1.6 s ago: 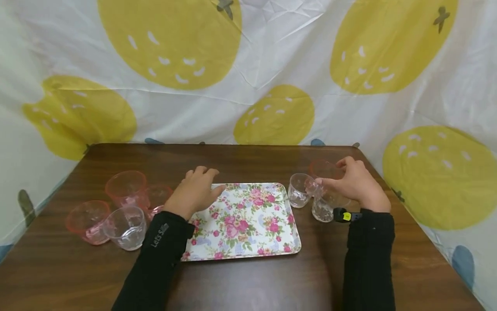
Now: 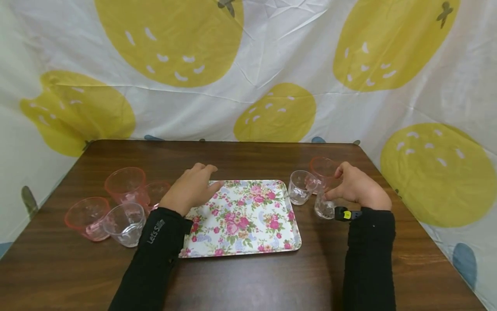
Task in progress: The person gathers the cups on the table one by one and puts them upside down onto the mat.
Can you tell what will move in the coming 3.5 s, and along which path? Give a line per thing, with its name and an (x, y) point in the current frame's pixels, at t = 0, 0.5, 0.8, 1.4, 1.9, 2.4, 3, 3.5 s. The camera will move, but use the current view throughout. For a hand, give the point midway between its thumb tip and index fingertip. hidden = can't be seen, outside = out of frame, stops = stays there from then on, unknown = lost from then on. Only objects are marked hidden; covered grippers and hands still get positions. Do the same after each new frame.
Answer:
tall clear plastic cup: (328, 200) (332, 195) (335, 192) (339, 186) (333, 181) (316, 176) (304, 171) (290, 167)
right hand: (320, 186) (325, 183) (328, 181) (329, 174) (324, 173) (310, 169) (300, 164) (290, 163)

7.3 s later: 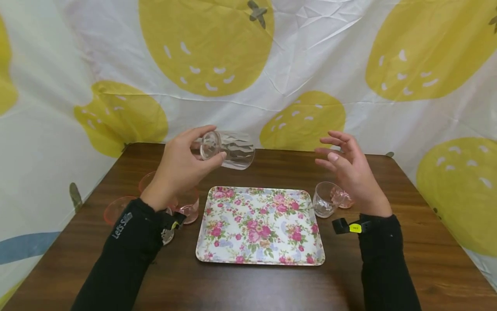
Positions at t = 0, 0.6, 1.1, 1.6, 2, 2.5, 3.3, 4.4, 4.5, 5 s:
tall clear plastic cup: (228, 149) (225, 175) (224, 190) (224, 196) stops
left hand: (220, 143) (222, 164) (227, 179) (229, 183) (232, 183) (231, 182) (191, 156) (173, 182) stops
right hand: (318, 144) (329, 142) (329, 143) (329, 144) (328, 144) (327, 144) (332, 144) stops

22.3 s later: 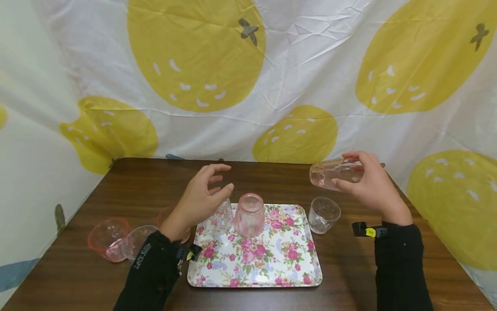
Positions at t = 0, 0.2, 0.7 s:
tall pink plastic cup: (335, 175) (328, 175) (321, 176)

